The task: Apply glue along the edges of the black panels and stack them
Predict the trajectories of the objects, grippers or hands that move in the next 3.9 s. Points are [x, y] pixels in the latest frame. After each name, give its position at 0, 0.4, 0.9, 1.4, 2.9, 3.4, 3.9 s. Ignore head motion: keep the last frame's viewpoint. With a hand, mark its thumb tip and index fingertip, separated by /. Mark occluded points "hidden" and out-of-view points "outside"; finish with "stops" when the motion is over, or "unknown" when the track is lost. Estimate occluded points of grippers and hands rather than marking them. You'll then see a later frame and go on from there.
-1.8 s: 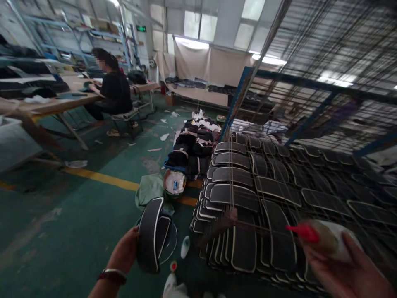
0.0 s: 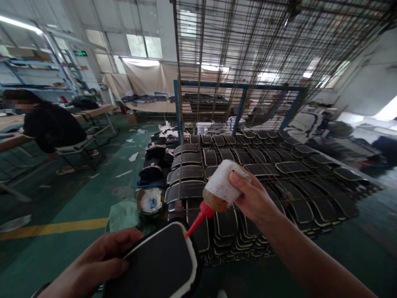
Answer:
glue bottle with red nozzle: [221, 189] [225, 196] [225, 189] [219, 193] [190, 231] [201, 207] [201, 210]
black panel with white edging: [158, 265] [155, 261] [152, 247] [151, 248] hidden [135, 240] [141, 231]
left hand: [132, 261]/[144, 240] [129, 255]/[138, 237] [137, 247]/[141, 231] [140, 250]/[142, 234] unknown
right hand: [231, 174]/[225, 171] [235, 181]/[228, 177] [235, 175]/[231, 175] [229, 180]/[226, 180] [202, 220]/[200, 198] [211, 198]/[210, 186] [212, 202]/[212, 189]

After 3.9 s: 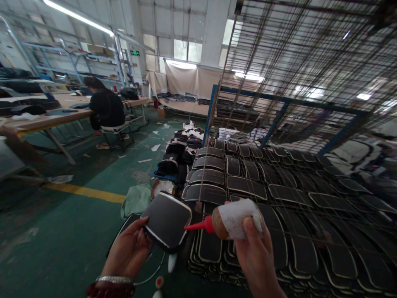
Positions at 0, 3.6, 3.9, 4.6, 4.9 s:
glue bottle with red nozzle: [233, 220] hidden [228, 193] [236, 189] [234, 188]
black panel with white edging: [126, 228] hidden [136, 239] [166, 228] [169, 223]

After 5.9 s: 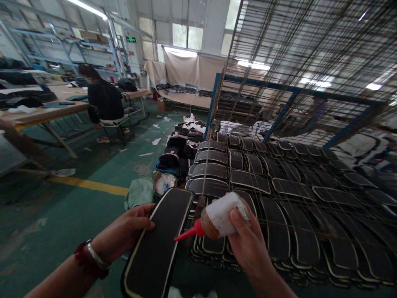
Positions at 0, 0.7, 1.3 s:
glue bottle with red nozzle: [221, 217] [215, 230] [213, 191]
black panel with white edging: [159, 241] [154, 224] [176, 235]
left hand: [159, 227]/[173, 209] [151, 212]/[156, 199] [173, 229]/[177, 210]
right hand: [233, 209]/[231, 197] [228, 230]/[226, 205] [223, 183]/[224, 178]

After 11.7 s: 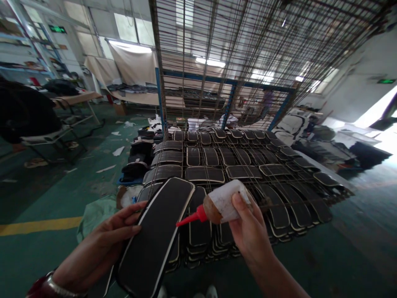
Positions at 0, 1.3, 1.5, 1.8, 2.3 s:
black panel with white edging: [156, 234] [153, 204] [155, 203] [158, 199] [158, 198]
left hand: [147, 227]/[149, 204] [138, 211]/[133, 204] unknown
right hand: [235, 194]/[234, 187] [243, 195]/[243, 182] [244, 197]/[244, 183] [238, 206]/[237, 191] [237, 195]/[239, 182]

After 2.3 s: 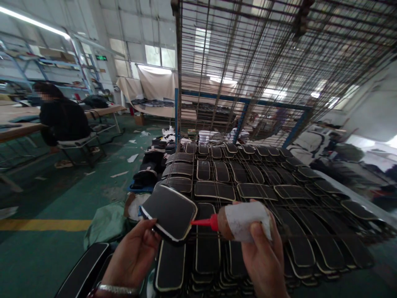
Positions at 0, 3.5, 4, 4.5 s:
glue bottle with red nozzle: [241, 223] [248, 203] [251, 206] [243, 219]
black panel with white edging: [83, 271] hidden hidden [170, 250]
right hand: [253, 221]/[255, 206] [262, 194]/[255, 189] [263, 199]/[258, 195] [257, 211]/[251, 206]

